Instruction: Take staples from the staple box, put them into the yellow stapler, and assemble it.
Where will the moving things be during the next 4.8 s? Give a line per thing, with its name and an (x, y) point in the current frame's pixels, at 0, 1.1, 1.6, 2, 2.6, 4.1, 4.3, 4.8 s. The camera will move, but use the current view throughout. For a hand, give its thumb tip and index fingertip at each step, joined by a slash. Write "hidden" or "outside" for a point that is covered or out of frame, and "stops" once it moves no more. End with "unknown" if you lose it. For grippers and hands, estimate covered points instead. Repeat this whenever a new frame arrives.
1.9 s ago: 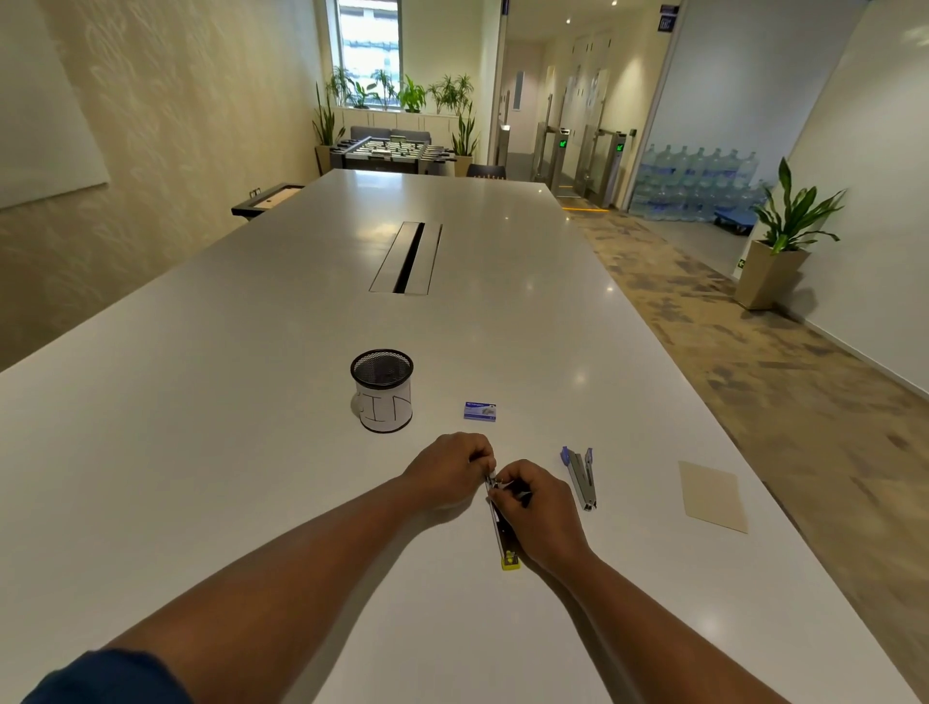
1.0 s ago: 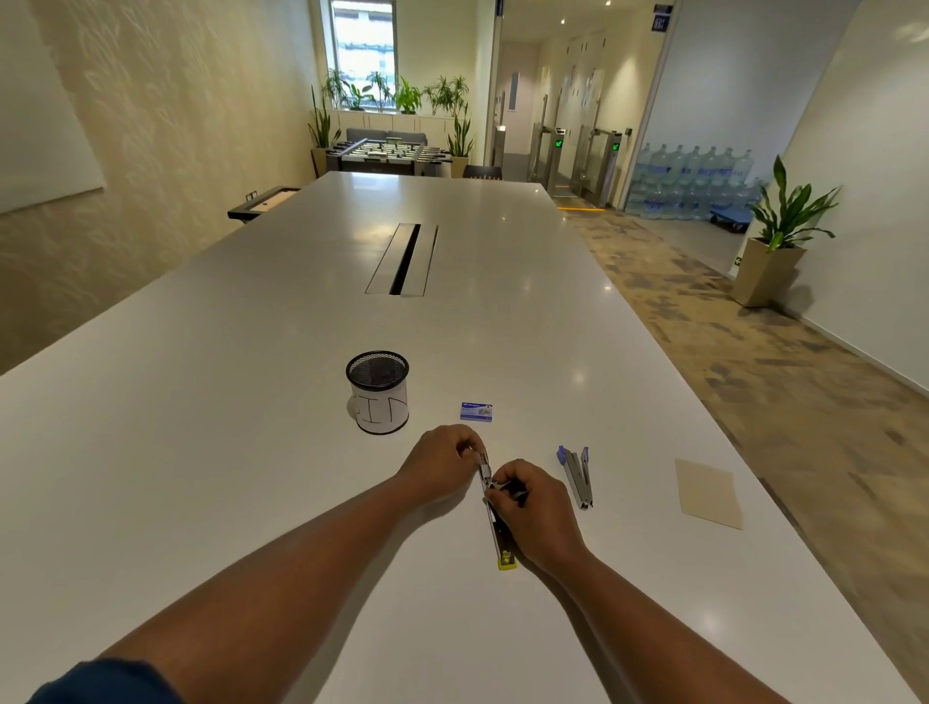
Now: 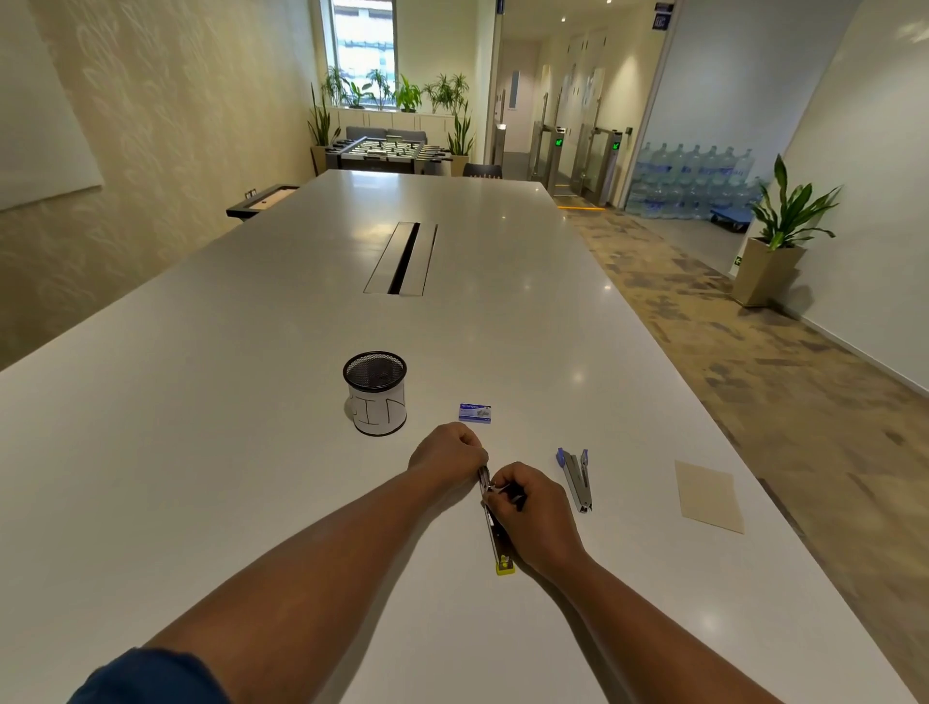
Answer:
yellow stapler: (495, 525) (489, 512) (489, 513) (489, 503) (489, 493) (480, 479) (476, 485) (473, 507)
left hand: (476, 458)/(479, 455) (475, 464)/(482, 456) (476, 464)/(482, 459) (470, 460)/(480, 456) (464, 441)/(460, 429) (465, 458)/(475, 453) (450, 437)/(478, 463) (447, 436)/(463, 486)
right hand: (490, 494)/(493, 496) (482, 492)/(477, 472) (480, 495)/(490, 487) (479, 503)/(509, 516) (495, 514)/(514, 522) (474, 504)/(470, 467) (469, 508)/(471, 477) (457, 519)/(476, 523)

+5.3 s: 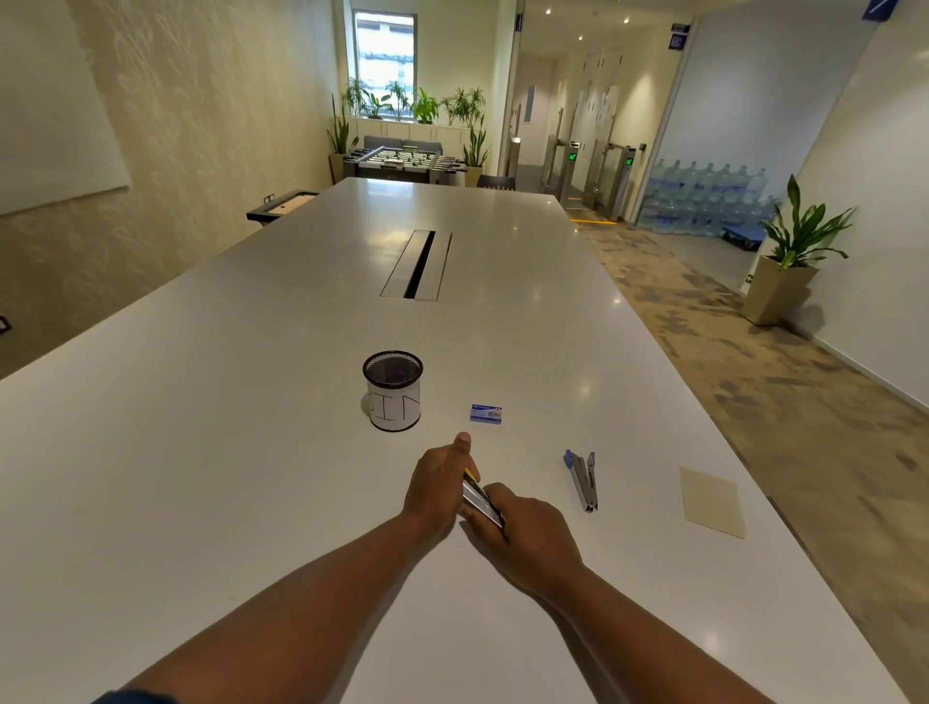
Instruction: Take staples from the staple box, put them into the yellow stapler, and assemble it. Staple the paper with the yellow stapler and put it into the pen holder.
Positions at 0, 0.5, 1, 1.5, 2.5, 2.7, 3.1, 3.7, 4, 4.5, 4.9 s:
yellow stapler: (480, 499) (481, 493) (586, 489) (760, 519) (761, 508) (691, 480) (578, 485) (546, 501) (545, 499) (550, 505) (551, 506)
beige paper: (711, 502) (711, 502) (711, 502) (711, 502) (692, 457) (616, 452) (515, 487) (498, 498) (497, 506) (497, 519) (498, 522)
left hand: (462, 434)/(474, 480) (465, 443)/(480, 472) (530, 458)/(530, 480) (699, 516)/(692, 478) (686, 470)/(685, 454) (610, 461)/(613, 443) (509, 492)/(504, 460) (491, 490)/(492, 479) (492, 486)/(496, 482) (492, 492)/(495, 493) (491, 495)/(498, 498)
right hand: (467, 512)/(484, 511) (478, 506)/(488, 508) (585, 512)/(595, 496) (739, 532)/(753, 543) (716, 507)/(722, 502) (649, 476)/(651, 460) (539, 474)/(536, 470) (511, 489)/(509, 499) (513, 493)/(507, 498) (517, 498)/(509, 507) (517, 503)/(513, 518)

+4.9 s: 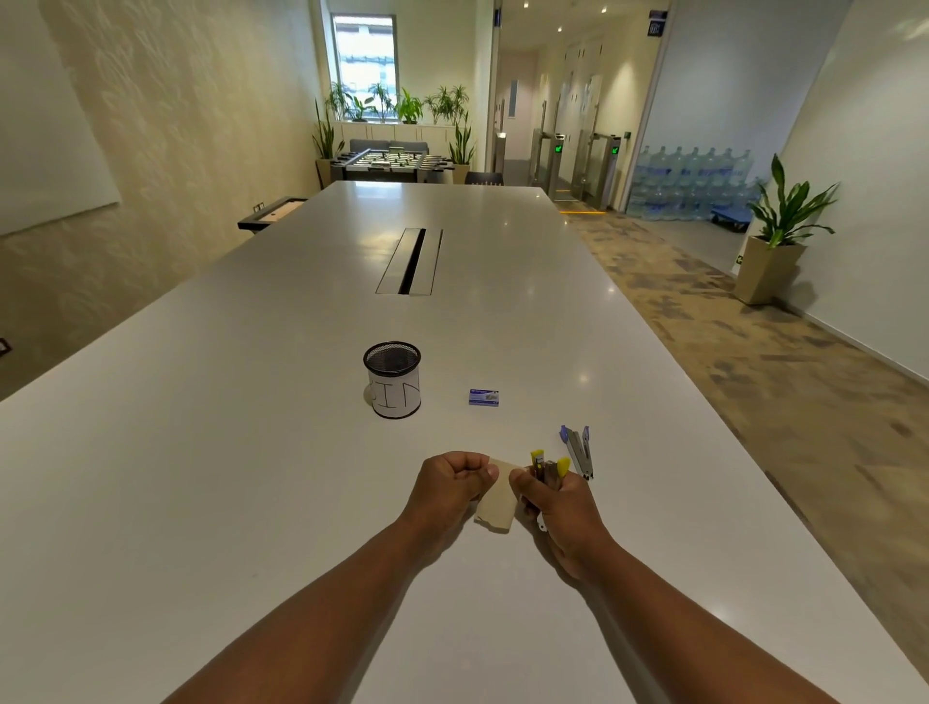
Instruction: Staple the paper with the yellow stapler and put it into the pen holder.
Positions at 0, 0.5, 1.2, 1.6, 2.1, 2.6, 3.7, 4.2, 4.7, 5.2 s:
yellow stapler: (549, 475) (548, 476) (546, 476) (550, 475) (554, 475) (557, 475) (536, 482) (528, 485) (531, 485) (561, 476)
beige paper: (499, 494) (499, 496) (497, 493) (498, 495) (496, 490) (499, 492) (491, 487) (484, 482) (482, 476) (504, 481)
left hand: (492, 468)/(499, 471) (501, 472)/(500, 475) (497, 469)/(497, 471) (501, 472)/(498, 475) (494, 467)/(492, 471) (497, 467)/(493, 471) (486, 462)/(484, 465) (478, 457)/(476, 463) (472, 455)/(470, 459) (493, 484)/(494, 466)
right hand: (516, 474)/(514, 489) (518, 473)/(510, 482) (512, 470)/(505, 481) (515, 472)/(516, 485) (519, 472)/(519, 481) (522, 468)/(521, 480) (505, 483)/(504, 500) (503, 493)/(512, 515) (503, 494)/(507, 511) (527, 466)/(529, 479)

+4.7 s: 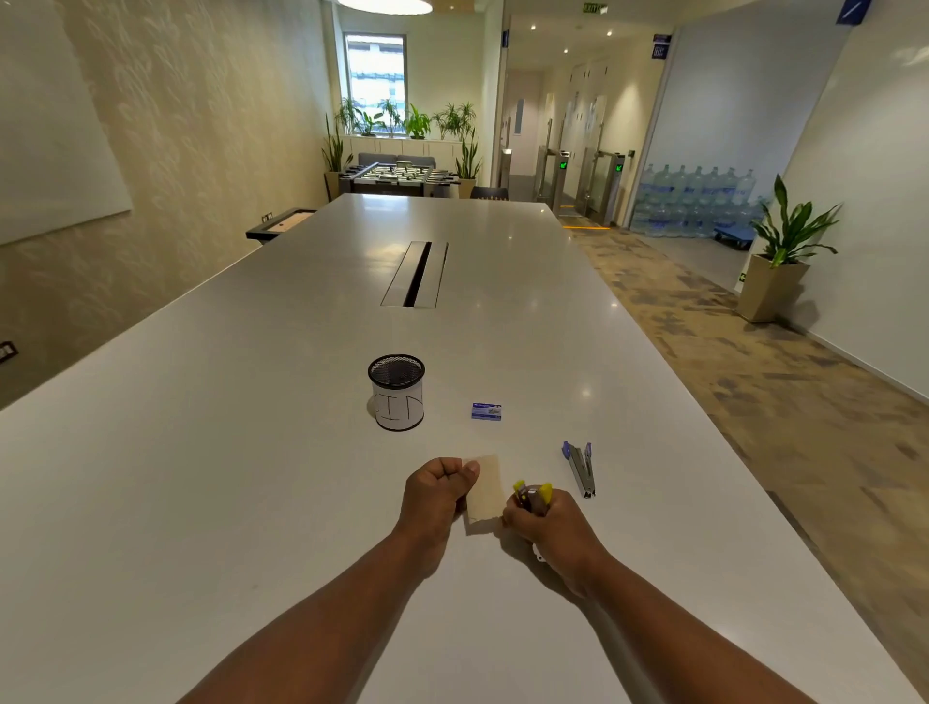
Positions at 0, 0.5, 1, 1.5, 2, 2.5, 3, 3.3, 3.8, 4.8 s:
yellow stapler: (533, 501) (563, 493) (547, 498) (551, 497) (565, 491) (543, 509) (516, 492) (506, 489) (509, 489) (511, 495)
beige paper: (483, 491) (506, 496) (500, 514) (500, 505) (508, 495) (494, 464) (498, 444) (500, 448) (503, 448) (504, 454)
left hand: (474, 469)/(472, 473) (494, 499)/(496, 481) (507, 498)/(503, 498) (499, 477)/(495, 491) (484, 487)/(493, 475) (471, 474)/(466, 443) (475, 446)/(473, 438) (477, 449)/(475, 439) (481, 450)/(479, 441) (481, 456)/(482, 450)
right hand: (505, 510)/(508, 527) (529, 481)/(531, 495) (515, 492)/(514, 513) (518, 488)/(523, 508) (531, 481)/(529, 491) (535, 473)/(528, 489) (497, 463)/(494, 459) (495, 456)/(495, 451) stops

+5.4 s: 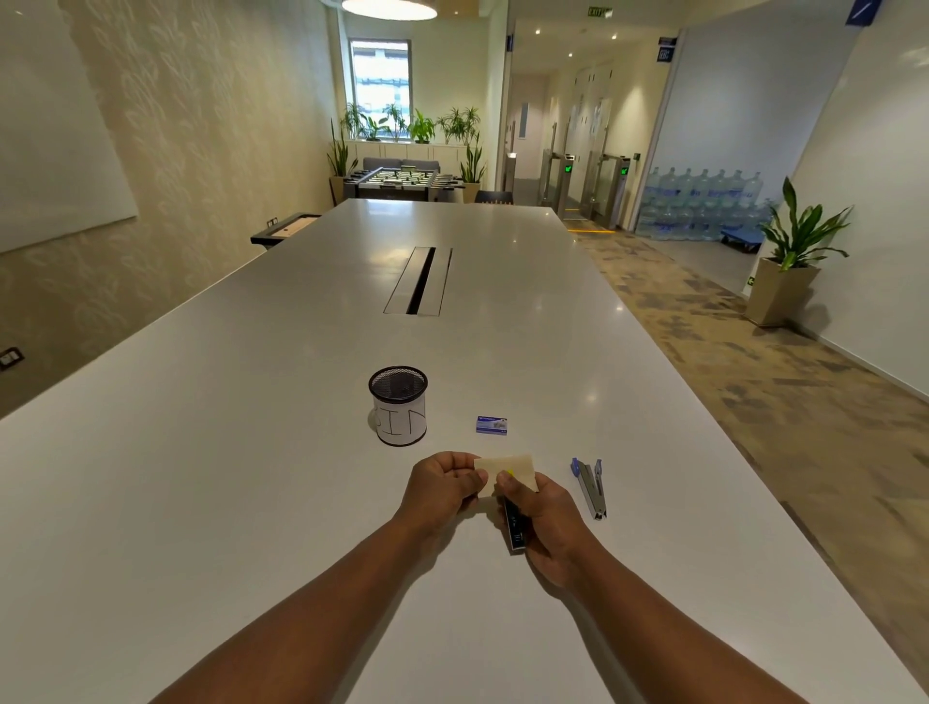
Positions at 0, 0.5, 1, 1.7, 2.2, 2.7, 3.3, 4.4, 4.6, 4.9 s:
yellow stapler: (514, 520) (514, 516) (529, 491) stops
beige paper: (505, 473) (493, 463) (487, 458) (491, 464) (505, 444) (510, 431) (508, 444) (513, 456) stops
left hand: (481, 475)/(481, 467) (471, 468)/(468, 459) (465, 466)/(463, 458) (469, 468)/(468, 461) (478, 452)/(482, 443) (478, 431)/(494, 420) (506, 454)/(498, 435) (507, 444)/(503, 441) (504, 447)/(500, 444) (511, 459)/(502, 442)
right hand: (500, 476)/(496, 476) (497, 503)/(495, 480) (512, 485)/(536, 481) (516, 466)/(544, 470) (539, 423)/(527, 437) (535, 438)/(532, 421) (529, 455)/(527, 428) (536, 468)/(530, 438) stops

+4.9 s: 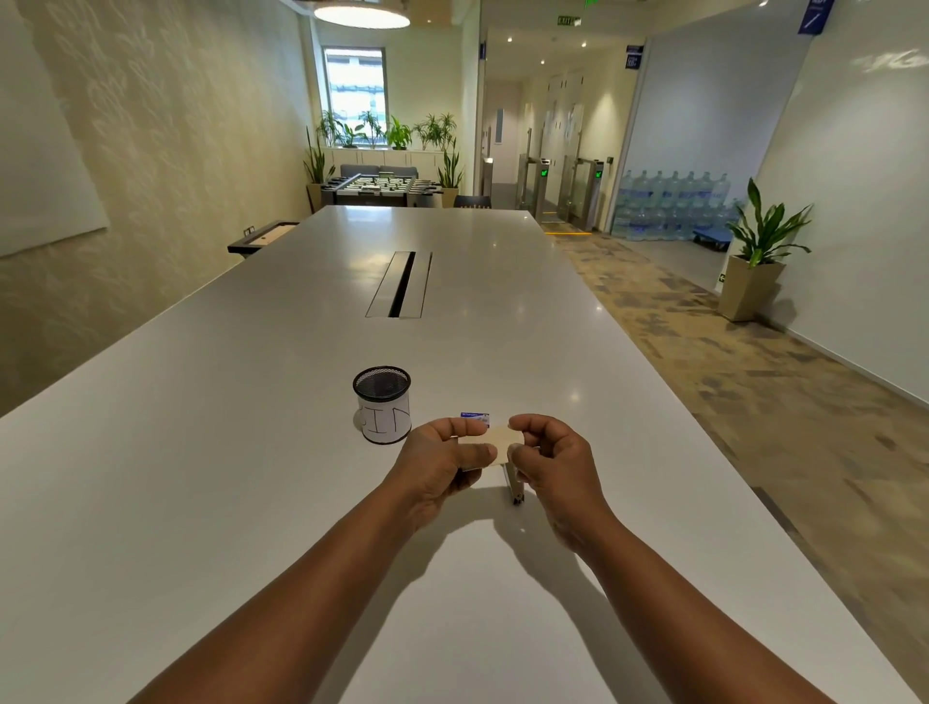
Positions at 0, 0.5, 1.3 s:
beige paper: (492, 444) (482, 437) (422, 370)
left hand: (492, 449)/(483, 433) (468, 462)/(460, 413) (398, 477)/(412, 483)
right hand: (512, 456)/(507, 426) (506, 445)/(508, 427) (447, 367)/(434, 361)

